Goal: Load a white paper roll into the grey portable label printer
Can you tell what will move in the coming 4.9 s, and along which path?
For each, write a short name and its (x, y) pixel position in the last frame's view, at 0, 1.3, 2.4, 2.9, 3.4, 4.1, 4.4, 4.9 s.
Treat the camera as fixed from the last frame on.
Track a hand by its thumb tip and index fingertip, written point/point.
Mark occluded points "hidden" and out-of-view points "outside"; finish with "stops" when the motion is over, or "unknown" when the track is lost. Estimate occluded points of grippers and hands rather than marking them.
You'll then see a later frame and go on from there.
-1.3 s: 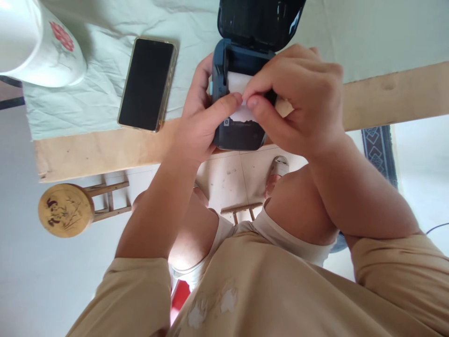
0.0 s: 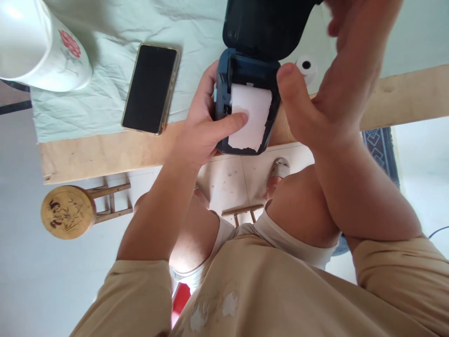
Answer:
white paper roll with wide black core: (250, 101) hidden (255, 94) (261, 103) (417, 29) (357, 50) stops
white paper roll with narrow core: (303, 72) (303, 72) (303, 72) (303, 72) (303, 72) (303, 72) (302, 76) (318, 57)
left hand: (251, 107)/(240, 67) (213, 69)/(233, 85) (229, 71)/(250, 80) (236, 76)/(246, 98) (224, 68)/(244, 88) (229, 74)/(238, 90) (229, 75)/(237, 90) (227, 77)/(234, 93)

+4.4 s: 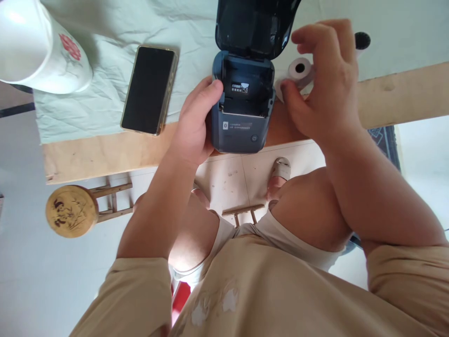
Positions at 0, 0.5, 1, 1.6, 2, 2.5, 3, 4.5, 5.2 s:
white paper roll with narrow core: (295, 76) (309, 58) (301, 70) (254, 78) (239, 95) (242, 99) hidden hidden (247, 86)
left hand: (222, 77)/(230, 91) (220, 78)/(227, 94) (222, 75)/(227, 94) (221, 80)/(225, 95) (222, 77)/(222, 99) (242, 110)/(229, 63) (240, 118)/(230, 60) (205, 81)/(221, 93) (217, 77)/(235, 88)
right hand: (291, 94)/(281, 49) (300, 84)/outside (284, 109)/(276, 17) (258, 99)/(246, 57) (256, 97)/(242, 99) (262, 96)/(256, 93) (292, 47)/(278, 27) (237, 124)/(241, 48) (290, 53)/(305, 71)

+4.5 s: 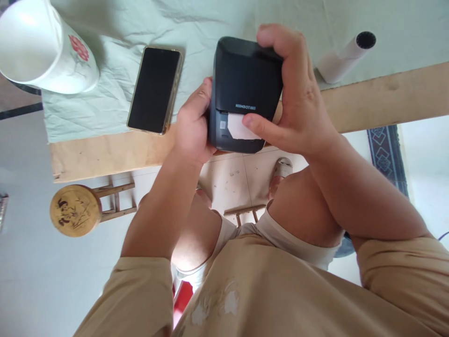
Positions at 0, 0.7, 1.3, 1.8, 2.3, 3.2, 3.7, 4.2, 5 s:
grey portable label printer: (244, 96) (248, 97) (255, 108) (251, 105) (251, 102) stops
white paper roll with wide black core: (346, 57) (346, 57) (346, 57) (346, 57) (346, 57) (346, 57) (335, 59) (359, 35) hidden
white paper roll with narrow core: hidden (255, 84) (260, 101) (268, 77) (281, 79) (295, 82) stops
left hand: (213, 80)/(229, 91) (226, 75)/(244, 86) (240, 80)/(241, 108) (236, 79)/(242, 100) (231, 78)/(241, 98) (231, 77)/(242, 97) (230, 75)/(243, 96) (233, 71)/(244, 96) (231, 75)/(241, 95)
right hand: (245, 122)/(251, 46) (300, 50)/(314, 68) (264, 113)/(266, 100) (279, 103)/(293, 71) unknown

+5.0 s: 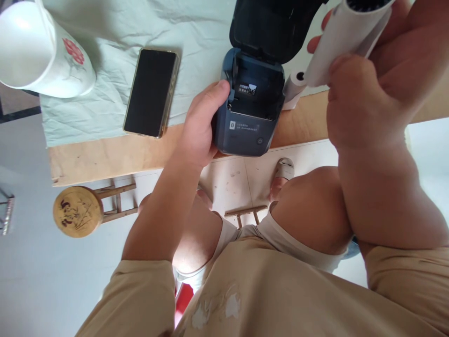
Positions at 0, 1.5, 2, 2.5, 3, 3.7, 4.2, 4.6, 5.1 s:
left hand: (227, 77)/(238, 98) (225, 76)/(230, 106) (222, 78)/(232, 103) (220, 79)/(228, 105) (227, 79)/(232, 106) (217, 69)/(233, 105) (223, 72)/(231, 106) (238, 84)/(241, 66) (254, 111)/(246, 69)

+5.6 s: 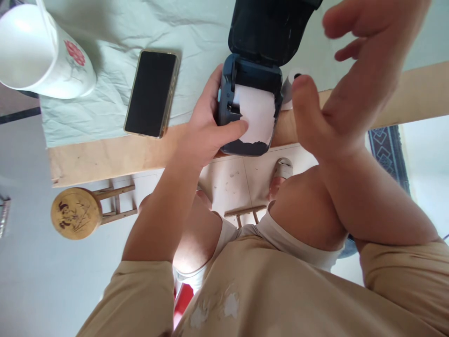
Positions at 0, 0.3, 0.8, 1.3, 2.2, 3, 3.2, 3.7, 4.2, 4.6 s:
left hand: (249, 124)/(243, 67) (248, 118)/(245, 72) (251, 89)/(248, 76) (249, 93)/(245, 77) (214, 73)/(244, 51) (210, 66)/(238, 90) (212, 65)/(235, 90) (214, 60)/(250, 76) (217, 74)/(247, 76) (217, 74)/(247, 77)
right hand: (300, 86)/(307, 25) (296, 87)/(313, 5) (266, 103)/(263, 76) (258, 106)/(260, 71) (260, 106)/(265, 66) (262, 108)/(263, 66) (261, 114)/(263, 65) (254, 124)/(263, 63) (254, 118)/(261, 64) (254, 118)/(263, 63)

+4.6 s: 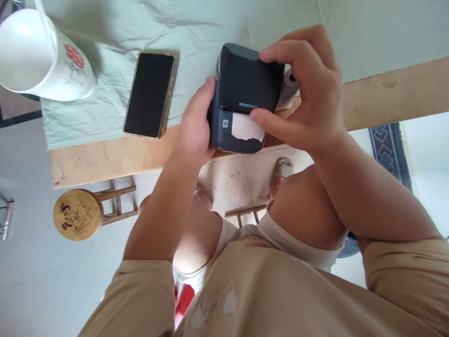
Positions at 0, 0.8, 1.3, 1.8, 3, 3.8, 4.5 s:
white paper roll with wide black core: hidden (250, 91) (250, 91) (249, 91) (240, 77) (242, 80) (242, 80)
white paper roll with narrow core: (289, 86) (289, 83) (288, 82) (303, 59) (253, 95) (248, 99) (248, 98)
left hand: (213, 75)/(244, 77) (220, 80)/(230, 96) (222, 78)/(229, 95) (227, 70)/(229, 96) (225, 73)/(240, 88) (220, 80)/(232, 100) (218, 79)/(227, 101)
right hand: (250, 117)/(258, 62) (301, 64)/(323, 7) (279, 87)/(270, 80) (300, 87)/(315, 11) (259, 113)/(260, 97) (267, 108)/(257, 107) (267, 107)/(258, 107)

